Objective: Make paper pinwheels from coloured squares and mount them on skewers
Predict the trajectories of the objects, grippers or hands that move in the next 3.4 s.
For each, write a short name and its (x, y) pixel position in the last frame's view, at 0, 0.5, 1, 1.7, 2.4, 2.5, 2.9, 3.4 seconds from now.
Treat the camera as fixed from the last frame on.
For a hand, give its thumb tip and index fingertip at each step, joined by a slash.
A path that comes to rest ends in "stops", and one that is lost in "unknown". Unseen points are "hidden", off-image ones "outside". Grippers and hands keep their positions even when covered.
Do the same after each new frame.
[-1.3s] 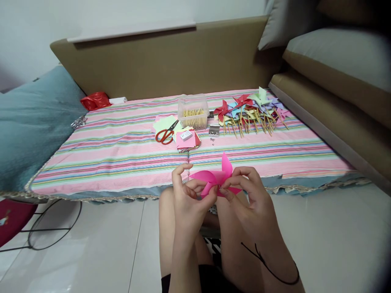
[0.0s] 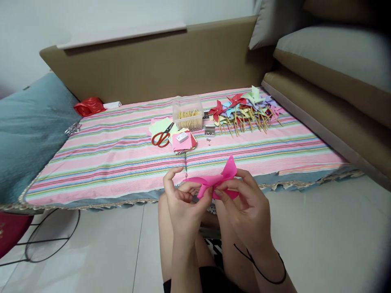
left hand: (210, 186)/(182, 170) (213, 189)/(189, 173) (215, 186)/(189, 174) (216, 191)/(191, 170) (216, 190)/(191, 172) (216, 190)/(193, 172) (221, 193)/(199, 172) (213, 183)/(195, 171)
right hand: (220, 189)/(217, 191) (223, 187)/(220, 189) (222, 186)/(226, 186) (224, 188)/(244, 165) (223, 191)/(242, 162) (223, 190)/(240, 162) (222, 189)/(237, 164) (216, 184)/(225, 166)

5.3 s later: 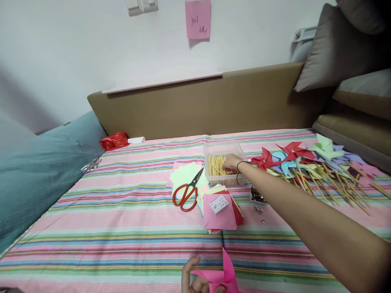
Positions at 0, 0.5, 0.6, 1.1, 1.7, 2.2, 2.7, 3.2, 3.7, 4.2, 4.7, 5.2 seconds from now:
wooden skewer: hidden hidden (224, 148) outside hidden hidden hidden hidden hidden hidden hidden hidden
right hand: (219, 168)/(221, 166) (218, 161)/(220, 159) (219, 155)/(220, 153) unknown

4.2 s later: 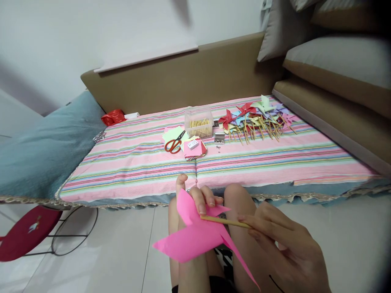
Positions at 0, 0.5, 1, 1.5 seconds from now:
bright pink paper pinwheel: (202, 234) (210, 200) (214, 172) (214, 172)
wooden skewer: (231, 222) (241, 214) (222, 195) (223, 200)
left hand: (189, 195)/(186, 178) (201, 194)/(182, 174) (201, 179)/(191, 175) (212, 183)/(198, 177)
right hand: (251, 226)/(235, 218) (244, 221)/(234, 212) (226, 210)/(224, 214) (224, 211)/(220, 211)

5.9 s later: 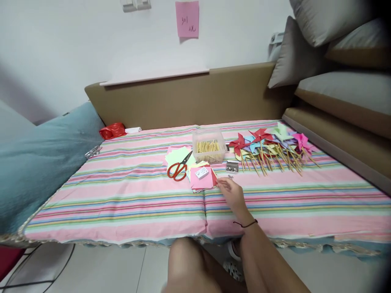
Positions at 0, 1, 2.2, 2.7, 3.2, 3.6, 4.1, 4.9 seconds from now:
light pink slit paper square: (201, 178) (203, 176) (235, 178) (260, 207) (325, 284) outside outside outside
left hand: (194, 231)/(187, 221) (197, 174)/(194, 172) (202, 176)/(205, 176) unknown
right hand: (219, 183)/(217, 182) (209, 178)/(211, 175) (246, 175)/(244, 170) unknown

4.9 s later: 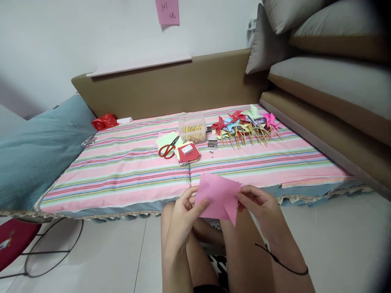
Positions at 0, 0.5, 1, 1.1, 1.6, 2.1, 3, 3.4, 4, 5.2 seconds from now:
light pink slit paper square: (218, 197) (217, 203) (216, 202) (217, 201) (217, 199) (217, 199) (216, 198) (218, 196) (218, 200) (223, 214)
left hand: (210, 196)/(209, 188) (219, 200)/(212, 189) (218, 200)/(209, 188) (219, 200)/(210, 188) (216, 195)/(211, 187) (215, 195)/(210, 189) (217, 196)/(209, 188) (215, 194)/(205, 187) (217, 198)/(205, 188) (212, 203)/(203, 193)
right hand: (235, 193)/(236, 198) (235, 192)/(233, 191) (231, 196)/(227, 193) (229, 196)/(226, 193) (226, 199)/(225, 196) (225, 199)/(225, 196) (222, 195)/(230, 176) (223, 193)/(235, 174) (221, 197)/(229, 176) (223, 207)/(226, 184)

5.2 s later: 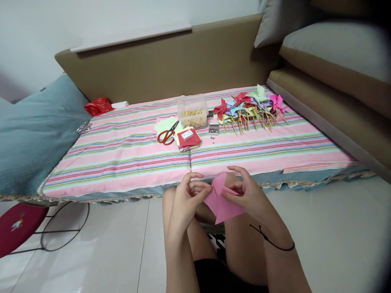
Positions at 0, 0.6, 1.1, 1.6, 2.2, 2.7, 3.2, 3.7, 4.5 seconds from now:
left hand: (213, 187)/(203, 178) (209, 181)/(214, 185) (222, 188)/(216, 189) (223, 190)/(217, 186) (217, 183)/(216, 181) (220, 184)/(219, 183) (222, 182)/(214, 181) (219, 180)/(212, 177) (221, 183)/(210, 178)
right hand: (223, 191)/(227, 169) (225, 189)/(229, 167) (223, 189)/(227, 166) (223, 186)/(228, 165) (225, 184)/(232, 164) (226, 183)/(233, 163) (224, 183)/(232, 163) stops

